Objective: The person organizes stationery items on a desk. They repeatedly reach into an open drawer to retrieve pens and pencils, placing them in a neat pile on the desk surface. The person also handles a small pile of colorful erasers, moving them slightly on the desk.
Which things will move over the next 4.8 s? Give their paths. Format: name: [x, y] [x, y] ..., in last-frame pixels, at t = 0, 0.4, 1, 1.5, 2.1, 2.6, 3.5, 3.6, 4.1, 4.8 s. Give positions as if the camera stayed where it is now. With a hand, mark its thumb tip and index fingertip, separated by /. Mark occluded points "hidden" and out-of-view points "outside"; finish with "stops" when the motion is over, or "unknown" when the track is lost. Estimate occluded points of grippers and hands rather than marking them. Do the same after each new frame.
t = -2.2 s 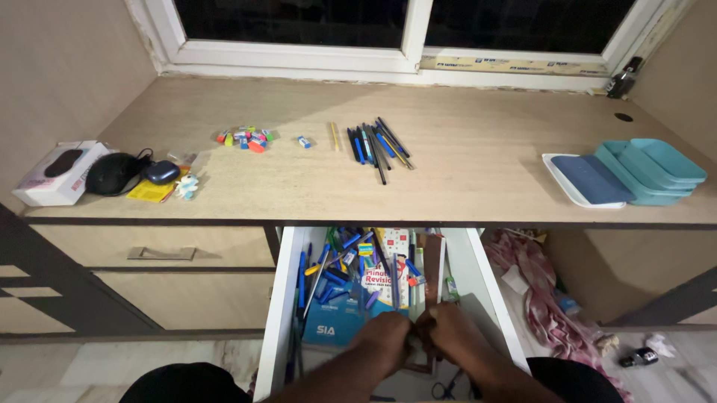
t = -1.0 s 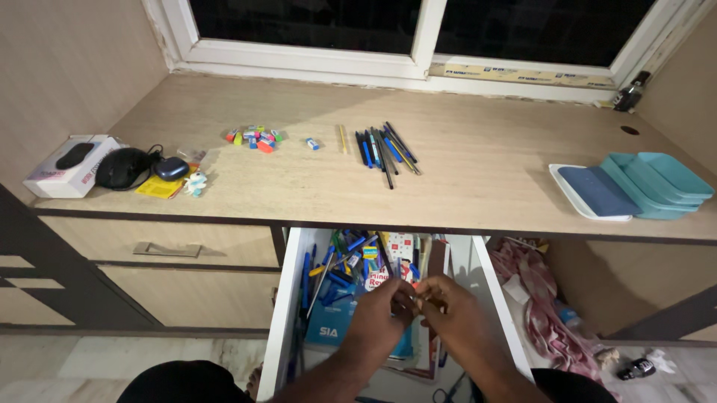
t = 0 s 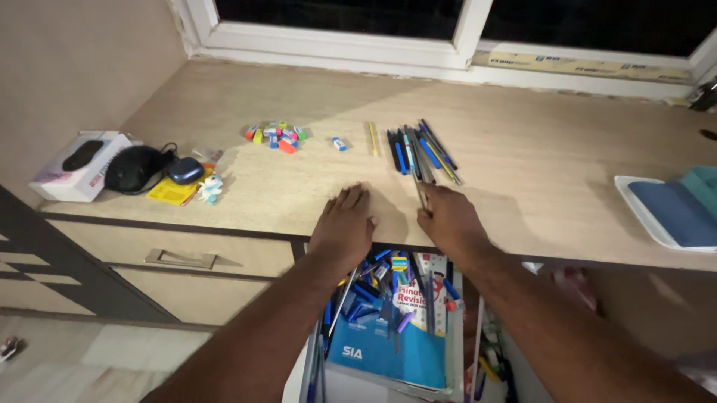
thin grey pen: [420, 190] [412, 181] [401, 165] stops
purple pen cap: [404, 322] [404, 322] [404, 322] [404, 322] [404, 322] hidden hidden hidden hidden [415, 258]
left hand: [373, 221]/[364, 192] [384, 205]/[372, 172] [388, 196]/[378, 166] [387, 198]/[377, 165] [387, 243]/[381, 208] [400, 337]/[400, 289] [387, 353]/[397, 344] [386, 359]/[394, 350] [385, 353]/[393, 344] [409, 286]/[411, 247]
right hand: [421, 212]/[420, 185] [409, 196]/[415, 190] [403, 180]/[407, 173] [408, 187]/[412, 168] [421, 252]/[416, 226] [422, 325]/[414, 297] [417, 354]/[411, 344] [416, 355]/[411, 344] [415, 360]/[408, 346] [432, 273]/[427, 253]

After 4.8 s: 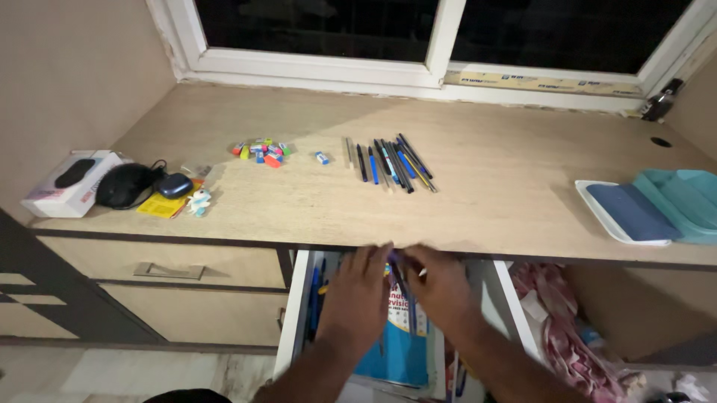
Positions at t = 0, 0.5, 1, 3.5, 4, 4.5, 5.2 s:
purple pen cap: [393, 256] [404, 198] [395, 179] stops
clear pen: hidden hidden hidden hidden hidden [411, 307] [394, 306]
left hand: [386, 280]/[387, 244] [370, 216]/[366, 192] [375, 195]/[374, 176] unknown
right hand: [408, 268]/[402, 250] [406, 203]/[410, 196] [399, 183]/[404, 176] [406, 325]/[419, 310] [406, 323]/[420, 312] [410, 331]/[425, 336] [409, 323]/[408, 320]

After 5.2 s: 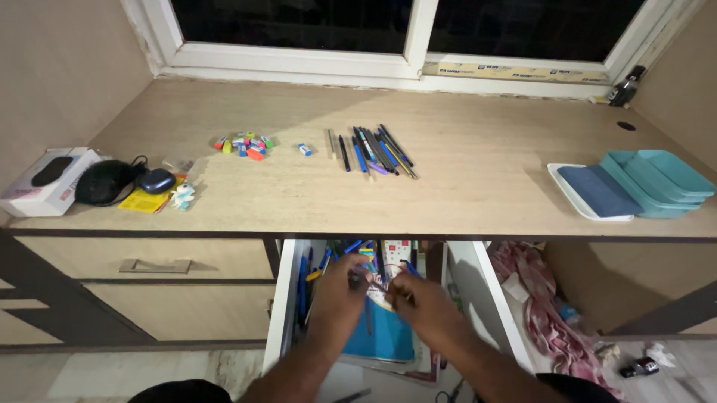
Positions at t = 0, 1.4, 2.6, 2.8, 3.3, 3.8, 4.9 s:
clear pen: [378, 285] [357, 162] [363, 164] stops
translucent purple pen: hidden [392, 289] [392, 289] hidden hidden hidden [371, 307]
left hand: [371, 276]/[367, 261] [350, 174]/[348, 169] [355, 216]/[358, 184] [358, 248]/[360, 205] [367, 313]/[377, 279] [372, 355]/[392, 319] [355, 315]/[363, 283]
right hand: [393, 301]/[392, 298] [374, 192]/[367, 169] [370, 215]/[369, 190] [374, 233]/[369, 204] [392, 313]/[382, 281] [400, 323]/[405, 316] [385, 320]/[387, 318]

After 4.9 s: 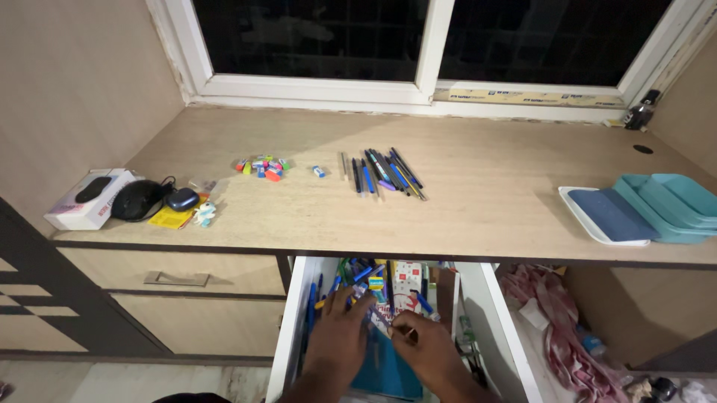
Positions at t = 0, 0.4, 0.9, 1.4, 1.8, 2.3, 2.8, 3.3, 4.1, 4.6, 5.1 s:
translucent purple pen: [381, 321] [393, 301] [367, 255] [392, 203] [405, 199] [398, 187] stops
left hand: [364, 327]/[373, 297] [370, 314]/[370, 310] [365, 275]/[362, 279] [377, 226]/[380, 207] [378, 221]/[374, 200] [380, 207]/[376, 191] [375, 204]/[377, 185] [364, 220]/[372, 206] [380, 339]/[391, 304] [382, 351]/[385, 308] [383, 335]/[388, 298]
right hand: [394, 334]/[397, 333] [405, 309]/[402, 301] [371, 291]/[375, 274] [395, 228]/[401, 211] [408, 213]/[413, 204] [399, 197]/[405, 191] [399, 195]/[405, 179] [406, 220]/[405, 203] [400, 321]/[389, 292] [398, 329]/[388, 301] [411, 308]/[410, 301]

